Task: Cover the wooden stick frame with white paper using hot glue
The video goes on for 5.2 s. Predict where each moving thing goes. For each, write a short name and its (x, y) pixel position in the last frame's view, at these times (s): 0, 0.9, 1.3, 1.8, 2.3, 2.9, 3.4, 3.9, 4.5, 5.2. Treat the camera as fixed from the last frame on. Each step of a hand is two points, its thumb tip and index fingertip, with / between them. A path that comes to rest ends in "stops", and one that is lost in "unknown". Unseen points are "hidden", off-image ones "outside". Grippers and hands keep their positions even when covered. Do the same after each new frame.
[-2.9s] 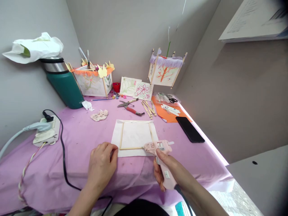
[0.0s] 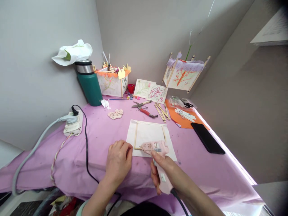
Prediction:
pink hot glue gun: (158, 158) (109, 118) stops
left hand: (130, 148)/(132, 150) (110, 122)/(102, 126) (145, 146)/(148, 149) (153, 148)/(151, 152) (149, 145)/(149, 149) (149, 145)/(148, 148) (150, 145)/(148, 148) (144, 149)/(147, 145) (148, 159)/(144, 147) (147, 153)/(147, 148)
right hand: (151, 150)/(154, 174) (175, 151)/(173, 153) (166, 157)/(163, 160) (166, 150)/(163, 153) (165, 142)/(162, 144) (162, 172)/(152, 163) (157, 159)/(155, 147) (157, 155)/(153, 153) (158, 153)/(155, 151) (159, 149)/(158, 153)

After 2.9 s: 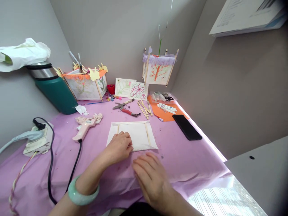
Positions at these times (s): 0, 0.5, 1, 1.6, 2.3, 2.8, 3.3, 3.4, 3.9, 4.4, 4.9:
left hand: (130, 146)/(130, 150) (131, 146)/(130, 150) (121, 153)/(125, 148) (129, 161)/(126, 149) (128, 155)/(129, 150) (130, 153)/(132, 154) (130, 158)/(134, 148) (129, 160)/(134, 149) (131, 134)/(127, 123) stops
right hand: (141, 173)/(130, 166) (138, 160)/(135, 148) (138, 155)/(135, 153) (139, 153)/(137, 152) (140, 149)/(141, 152) (136, 150)/(137, 154) (138, 157)/(133, 146) (135, 159)/(132, 148) (134, 132)/(136, 122) (130, 132)/(135, 123) (129, 133)/(133, 125)

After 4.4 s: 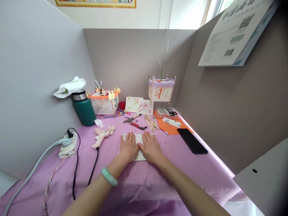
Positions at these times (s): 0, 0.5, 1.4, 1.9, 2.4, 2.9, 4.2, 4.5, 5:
white paper with wooden stick frame: (139, 146) (138, 145) (141, 145) (139, 146) (139, 149) (140, 152) stops
left hand: (138, 144)/(135, 136) (138, 143)/(135, 136) (135, 155)/(139, 154) (119, 153)/(119, 154) (116, 136)/(118, 138) (121, 160)/(124, 161) (122, 173)/(125, 171) (122, 172)/(126, 173) (124, 171)/(127, 171)
right hand: (138, 143)/(143, 134) (138, 143)/(141, 136) (168, 155)/(165, 156) (150, 133)/(149, 133) (159, 148)/(159, 149) (164, 172)/(163, 173) (159, 169)/(156, 171) (161, 169)/(156, 172) (158, 169)/(156, 170)

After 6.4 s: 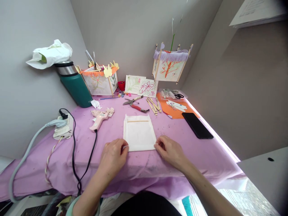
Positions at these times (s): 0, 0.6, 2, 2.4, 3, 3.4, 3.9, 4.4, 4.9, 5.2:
white paper with wooden stick frame: (139, 133) (138, 133) (139, 140) (140, 139) (135, 128) (135, 129) (136, 129) stops
black-handled scissors: (178, 95) (178, 95) (177, 93) (187, 99) (184, 160) (179, 160) (174, 155) (172, 153) (171, 154) (174, 155)
left hand: (125, 146)/(127, 149) (143, 160)/(150, 151) unknown
right hand: (158, 145)/(158, 147) (157, 143)/(158, 145) (176, 95)/(177, 94) (187, 103)/(187, 98) (190, 170)/(182, 154) (183, 166)/(176, 155) (178, 161)/(170, 151) (178, 159)/(171, 155) (176, 161)/(170, 155) (182, 162)/(174, 157)

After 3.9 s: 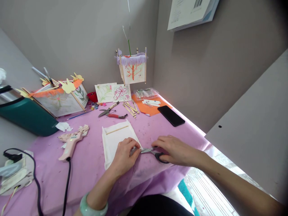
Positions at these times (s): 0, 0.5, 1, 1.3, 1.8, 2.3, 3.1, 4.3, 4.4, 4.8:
white paper with wooden stick frame: (119, 139) (119, 138) (119, 138) (119, 138) (119, 138) (121, 144) (120, 144) (115, 140) (111, 141) (111, 146)
black-handled scissors: (155, 153) (153, 151) (152, 153) (154, 153) (150, 153) (163, 147) (148, 168) (161, 155) (162, 155) (159, 154)
small white paper scrap: hidden hidden hidden hidden (137, 148) (84, 151) (81, 155) stops
left hand: (139, 149)/(140, 150) (139, 148)/(140, 151) (138, 147)/(138, 150) (137, 147)/(137, 149) (138, 145)/(137, 148) (85, 152)/(87, 138) (109, 168)/(106, 166) (96, 138)/(96, 137) (93, 148)/(95, 150) (122, 147)/(128, 141)
right hand: (160, 156)/(153, 150) (161, 154)/(154, 153) (159, 157)/(153, 154) (163, 156)/(156, 154) (156, 155)/(150, 155) (169, 151)/(162, 148) (154, 174)/(148, 163) (163, 159)/(158, 150) (164, 158)/(159, 150) (166, 159)/(159, 152)

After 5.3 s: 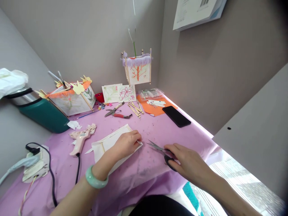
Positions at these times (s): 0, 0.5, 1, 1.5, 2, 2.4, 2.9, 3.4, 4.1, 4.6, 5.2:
white paper with wooden stick frame: (115, 147) (114, 148) (114, 147) (114, 148) (114, 147) (114, 147) (117, 147) (117, 147) (125, 142) (123, 151) (122, 142)
black-handled scissors: (165, 153) (158, 152) (154, 146) (152, 144) (152, 144) (149, 143) (158, 128) (159, 124) (158, 127) stops
left hand: (138, 142)/(140, 144) (137, 145)/(140, 146) (137, 145)/(138, 147) (137, 144)/(138, 146) (137, 144)/(138, 147) (137, 144)/(138, 146) (118, 147)/(119, 146) (91, 177)/(91, 176) (103, 137)/(107, 129) (100, 147)/(103, 145) (107, 155)/(110, 148)
right hand: (172, 159)/(165, 152) (165, 157)/(162, 154) (162, 148)/(157, 147) (157, 145)/(153, 144) (156, 144)/(154, 145) (153, 142)/(152, 144) (161, 133)/(157, 127) (149, 130)/(150, 134) (138, 146)/(140, 149) (143, 149)/(142, 147) (142, 138)/(139, 135)

